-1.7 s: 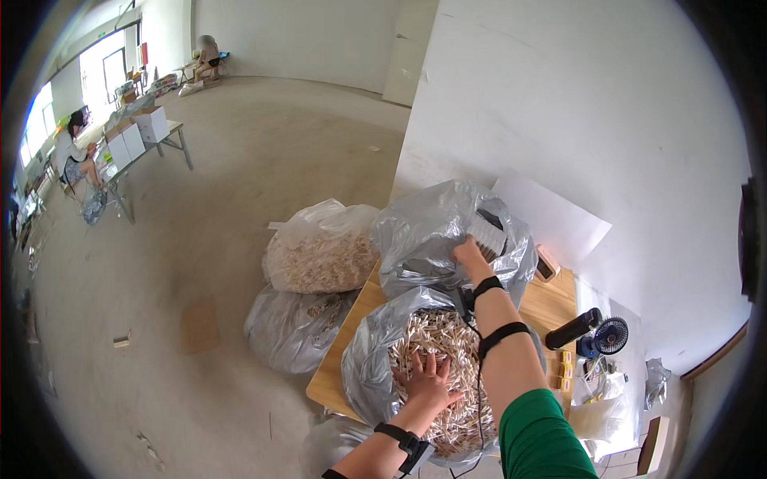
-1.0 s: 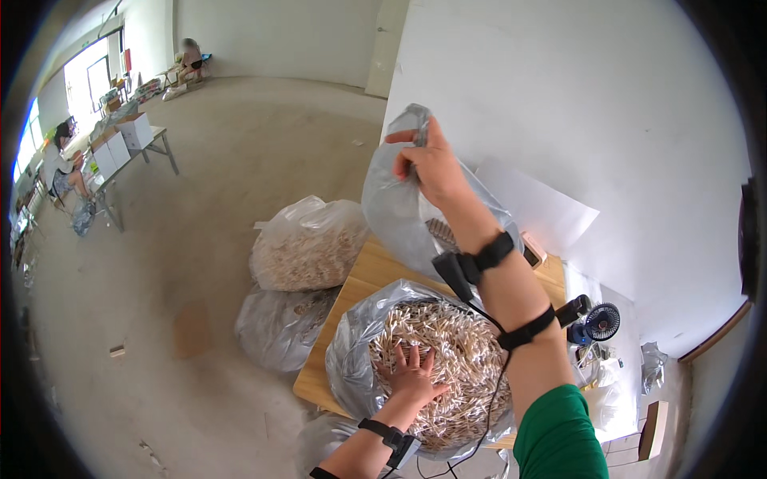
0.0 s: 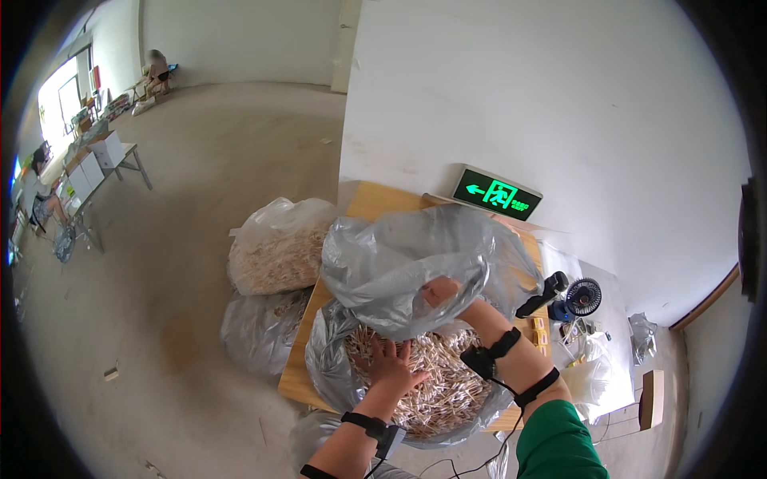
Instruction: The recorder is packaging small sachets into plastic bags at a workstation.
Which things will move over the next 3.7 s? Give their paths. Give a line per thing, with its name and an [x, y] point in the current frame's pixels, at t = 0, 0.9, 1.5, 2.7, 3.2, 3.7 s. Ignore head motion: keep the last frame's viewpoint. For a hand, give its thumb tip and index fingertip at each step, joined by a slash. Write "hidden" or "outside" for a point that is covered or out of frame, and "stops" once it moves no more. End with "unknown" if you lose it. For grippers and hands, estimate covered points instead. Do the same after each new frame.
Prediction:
gray plastic bag: [413, 263] [405, 243] [422, 257] [429, 270] stops
pink digital clock: [508, 231] [508, 231] [508, 231] [490, 226] [496, 226] [497, 225]
right hand: [422, 292]/[413, 281] [411, 256]/[410, 240] [508, 249]/[506, 245] [484, 252]/[487, 228] [489, 253]/[491, 238] [502, 265]/[497, 261]

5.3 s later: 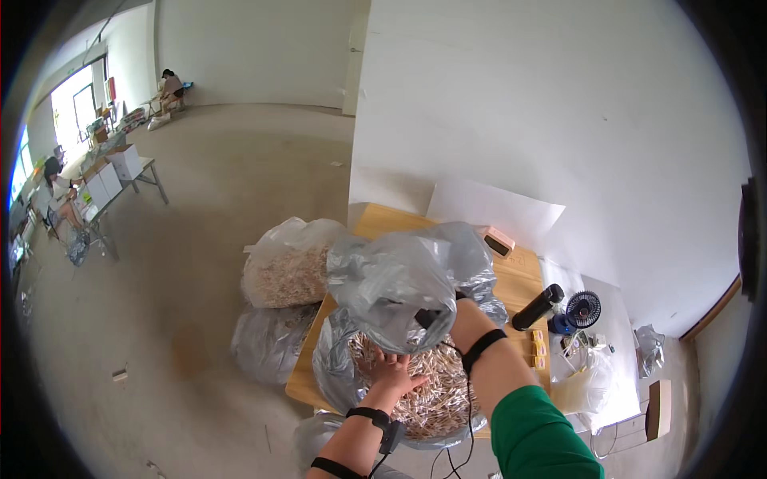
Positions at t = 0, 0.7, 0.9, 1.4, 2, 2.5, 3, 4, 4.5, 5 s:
gray plastic bag: [405, 278] [417, 279] [426, 288] [415, 271] [458, 297] [458, 297] [458, 297] [412, 262] [369, 259] [367, 259]
clear bag of sachets: hidden [485, 378] [464, 389] [488, 405] [479, 402] [631, 405] [575, 422] stops
left hand: [426, 375]/[405, 346] [416, 370]/[408, 342] [424, 375]/[425, 356] [347, 280]/[313, 255] [386, 406]/[404, 394] [382, 416]/[385, 402] [389, 382]/[385, 359] [341, 269]/[341, 241] [307, 279]/[300, 253] [309, 300]/[304, 276]
right hand: [395, 277]/[399, 258] [539, 395]/[517, 384] [511, 416]/[489, 405] [537, 431]/[518, 419] [532, 435]/[513, 421] [628, 432]/[624, 422] [577, 422]/[581, 418] [433, 264]/[428, 249] [412, 270]/[412, 262] [402, 261]/[402, 249]

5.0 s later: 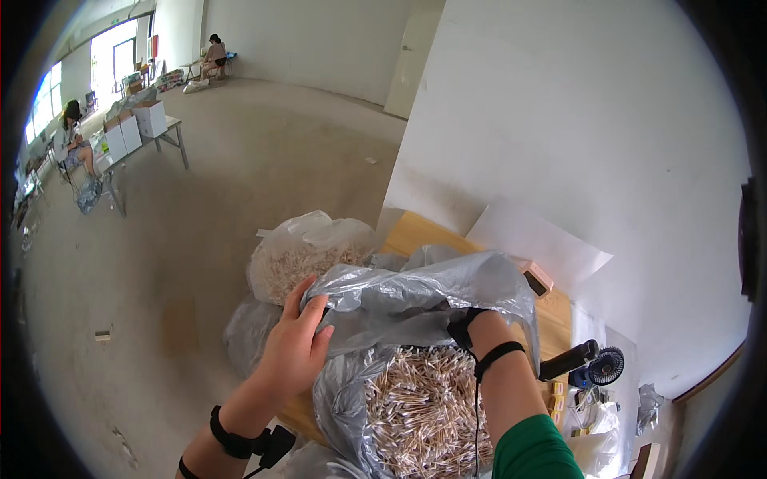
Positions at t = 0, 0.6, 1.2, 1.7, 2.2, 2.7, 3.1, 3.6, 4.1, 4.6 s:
gray plastic bag: [413, 293] [426, 329] [463, 315] [459, 318] [516, 358] [489, 332] [452, 311] [490, 318] [490, 373] [475, 411]
clear bag of sachets: hidden [548, 360] outside [599, 446] [602, 453] stops
clear bag of sachets: hidden hidden hidden hidden hidden [453, 309] [465, 323] [482, 350] [504, 388] [529, 426]
left hand: [326, 329]/[325, 297] [335, 321]/[326, 281] [336, 333]/[338, 288] [330, 339]/[333, 289] [401, 328]/[421, 267] [379, 320]/[392, 260] [358, 335]/[355, 277] [373, 351]/[379, 299] [354, 307]/[334, 261] [352, 333]/[331, 276]
right hand: [435, 287]/[436, 272] [533, 398]/[578, 329] outside [577, 454]/[591, 446] [600, 420]/[603, 413] [469, 320]/[471, 310] [500, 293]/[513, 277] [510, 287]/[518, 267] [541, 386]/[548, 359] [588, 434]/[587, 418]

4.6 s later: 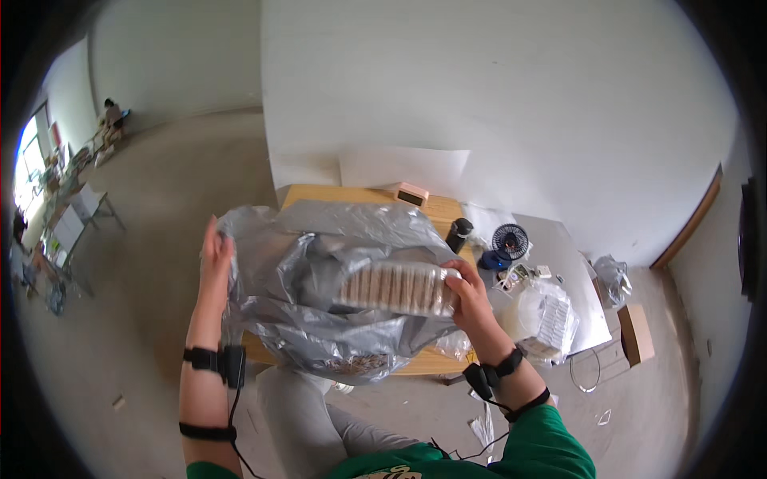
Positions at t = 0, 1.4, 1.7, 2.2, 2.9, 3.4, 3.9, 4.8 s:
gray plastic bag: [324, 275] [185, 260] [235, 287] [298, 281] [409, 207] stops
clear bag of sachets: [395, 289] [377, 285] [371, 294] [369, 268] [374, 292] [369, 279] [355, 295] [348, 280]
left hand: [241, 254]/[224, 230] [142, 295]/[136, 279] [197, 312]/[189, 291] [265, 345]/[264, 323] [329, 341]/[331, 332] [350, 293]/[348, 285] [322, 282]/[329, 265] [352, 283]/[349, 296]
right hand: [447, 279]/[442, 268] [386, 310]/[405, 297] [381, 321]/[403, 290] [336, 299]/[330, 271] [393, 307]/[407, 288] [388, 303]/[390, 303] [379, 291]/[375, 274] [367, 300]/[365, 296]

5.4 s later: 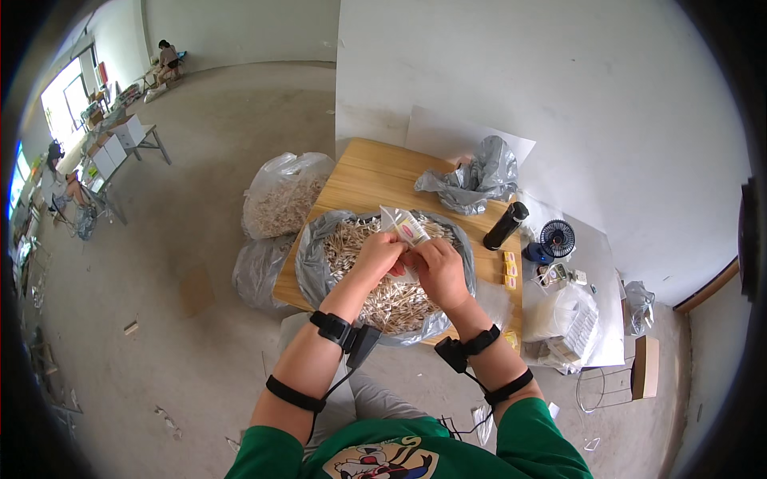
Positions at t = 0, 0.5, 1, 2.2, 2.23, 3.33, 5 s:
left hand: [407, 244]/[411, 251] [407, 242]/[410, 251] [410, 247]/[412, 254] [370, 235]/[366, 245] [371, 235]/[366, 243] [358, 245]/[369, 235] [372, 178]/[367, 178]
right hand: [413, 259]/[416, 253] [417, 245]/[417, 235] [411, 251]/[415, 241] [449, 204]/[451, 204] [445, 204]/[447, 204] [452, 225]/[441, 218] [456, 195]/[454, 192]

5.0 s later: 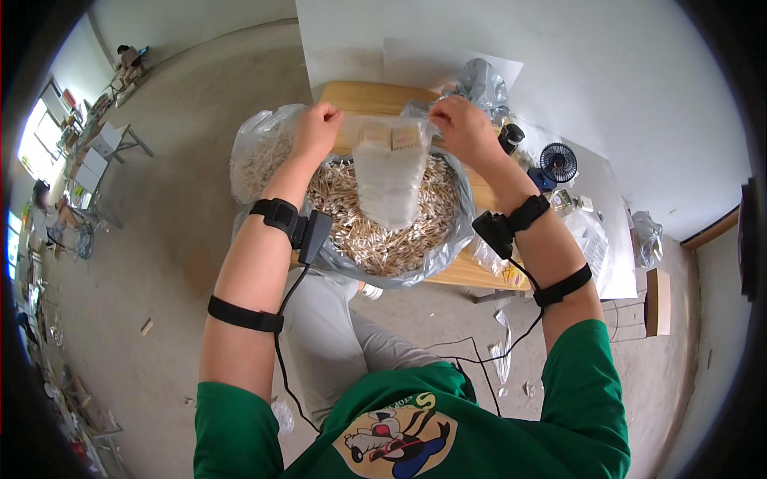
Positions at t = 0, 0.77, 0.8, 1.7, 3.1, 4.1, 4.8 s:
clear bag of sachets: [389, 168] [404, 146] [405, 145] [421, 132] [425, 134] [461, 286] [486, 288]
left hand: [344, 114]/[340, 115] [367, 70]/[366, 74] [371, 69]/[371, 74] [360, 164]/[358, 162] [351, 181]/[349, 177] [407, 229]/[415, 229] [412, 220]/[418, 232]
right hand: [438, 117]/[435, 115] [439, 81]/[442, 75] [433, 83]/[436, 75] [430, 80]/[427, 74] [492, 100]/[500, 105] [528, 280]/[520, 275] [573, 310]/[546, 296]

